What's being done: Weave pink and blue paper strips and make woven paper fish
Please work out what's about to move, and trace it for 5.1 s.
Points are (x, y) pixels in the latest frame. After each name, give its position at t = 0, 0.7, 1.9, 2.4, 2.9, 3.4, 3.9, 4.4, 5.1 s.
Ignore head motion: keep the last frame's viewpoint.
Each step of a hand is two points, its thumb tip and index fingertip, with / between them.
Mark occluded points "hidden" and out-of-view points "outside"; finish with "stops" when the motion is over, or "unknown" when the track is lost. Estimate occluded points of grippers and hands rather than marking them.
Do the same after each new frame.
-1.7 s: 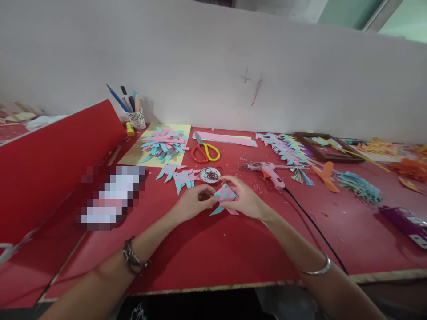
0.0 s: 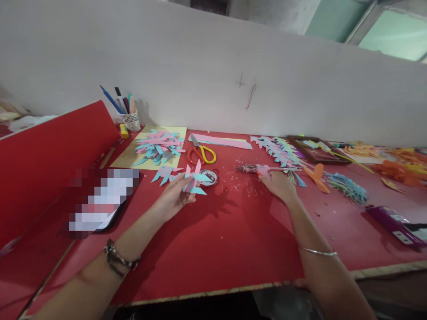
pink hot glue gun: (261, 171) (248, 158) (243, 165) (242, 165) (243, 164) (245, 163) (246, 162) (245, 163) (242, 165)
left hand: (195, 177)/(191, 181) (196, 176)/(191, 185) (199, 185)/(194, 194) (200, 185)/(195, 196) (199, 186)/(194, 195) (199, 186)/(196, 193) (200, 187)/(196, 195) (200, 186)/(196, 194) (199, 187)/(191, 195)
right hand: (262, 176)/(264, 181) (241, 173)/(249, 169) (240, 181)/(247, 178) (240, 181)/(246, 179) (243, 181)/(246, 178) (244, 179)/(247, 175) (244, 178)/(247, 173) (244, 179)/(247, 176) (242, 181)/(248, 181)

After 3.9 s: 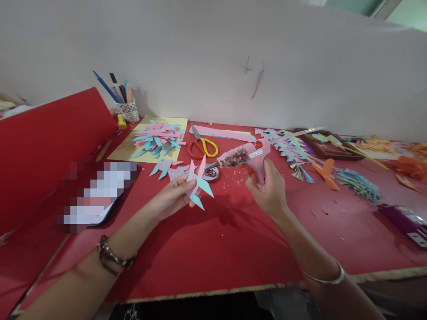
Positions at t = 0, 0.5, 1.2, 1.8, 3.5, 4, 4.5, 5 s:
pink and blue woven paper fish: (197, 181) (196, 181) (195, 180) (193, 180) (190, 165) (192, 175) stops
pink hot glue gun: (251, 156) (250, 157) (247, 159) (246, 160) (252, 153) (244, 158) stops
left hand: (200, 182)/(196, 192) (200, 182)/(196, 190) (199, 182)/(190, 191) (197, 184)/(193, 186) (191, 166)/(184, 168) (198, 178)/(196, 178) (197, 177)/(194, 179) (197, 176)/(192, 180)
right hand: (248, 173)/(252, 168) (249, 174)/(252, 171) (246, 177)/(253, 176) (244, 177)/(255, 178) (245, 171)/(257, 164) (241, 176)/(249, 164) (242, 174)/(246, 165) (241, 173)/(244, 166)

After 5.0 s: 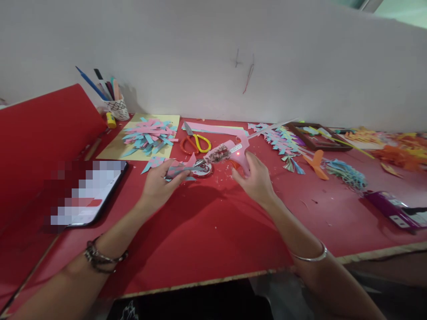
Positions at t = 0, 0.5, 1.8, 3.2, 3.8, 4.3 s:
pink and blue woven paper fish: (180, 170) (180, 170) (176, 169) (149, 150) (143, 150) (155, 151)
pink hot glue gun: (232, 151) (232, 151) (234, 150) (242, 157) (252, 158) (252, 158)
pink and blue woven paper fish: hidden hidden hidden (179, 172) (176, 173) (196, 163)
left hand: (188, 171)/(183, 175) (188, 171)/(182, 176) (185, 169)/(179, 172) (156, 152)/(157, 154) (150, 150)/(152, 152) (162, 154)/(161, 156)
right hand: (232, 167)/(236, 159) (233, 166)/(235, 158) (235, 165)/(237, 159) (229, 162)/(230, 160) (173, 180)/(178, 171) (198, 168)/(201, 165)

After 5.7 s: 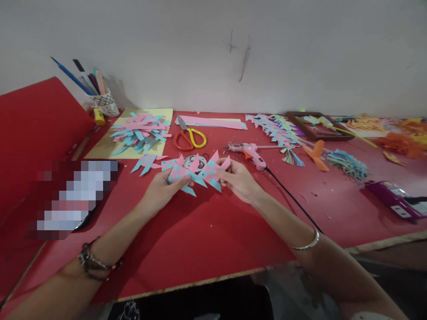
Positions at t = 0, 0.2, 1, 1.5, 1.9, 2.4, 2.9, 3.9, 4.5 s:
left hand: (191, 176)/(189, 181) (194, 178)/(191, 184) (196, 180)/(191, 185) (197, 182)/(191, 185) (196, 181)/(192, 187) (195, 180)/(191, 188) (194, 181)/(190, 187) (197, 182)/(190, 187) (197, 182)/(190, 191)
right hand: (213, 173)/(215, 169) (210, 176)/(212, 177) (210, 175)/(214, 176) (208, 177)/(211, 176) (208, 181)/(211, 186) (207, 181)/(207, 182) (208, 180)/(206, 183) (203, 182)/(205, 178) (202, 182)/(206, 182)

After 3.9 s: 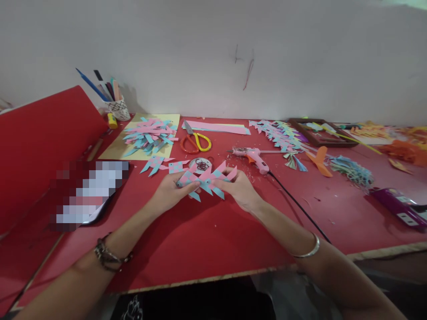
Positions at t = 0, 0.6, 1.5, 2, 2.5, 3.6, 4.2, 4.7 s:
left hand: (203, 183)/(196, 188) (203, 183)/(196, 192) (202, 184)/(196, 190) (199, 179)/(196, 185) (111, 166)/(112, 170) (199, 186)/(192, 191) (202, 186)/(194, 193) (202, 185)/(196, 187)

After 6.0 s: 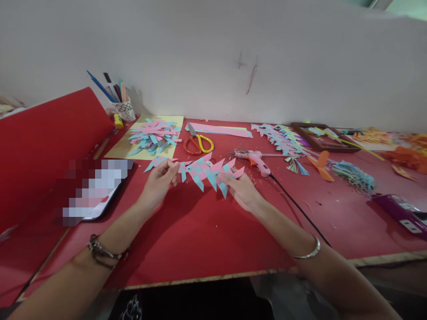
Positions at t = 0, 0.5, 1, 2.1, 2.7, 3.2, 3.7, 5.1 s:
pink and blue woven paper fish: (197, 170) (198, 170) (197, 169) (189, 178) (187, 174) (195, 165) (188, 170) (192, 175)
pink and blue woven paper fish: (223, 174) (223, 175) (224, 174) (215, 182) (209, 188) (214, 179) (207, 186) (210, 190)
left hand: (181, 162)/(171, 176) (177, 159)/(171, 171) (176, 158)/(168, 179) (203, 181)/(195, 191) (195, 175)/(191, 173) (175, 160)/(173, 174) (198, 179)/(197, 180) (203, 191)/(197, 202)
right hand: (218, 176)/(218, 174) (218, 176)/(219, 174) (220, 174)/(220, 175) (212, 182)/(209, 180) (211, 187)/(208, 186) (217, 179)/(213, 180) (209, 184)/(206, 183) (217, 178)/(214, 179)

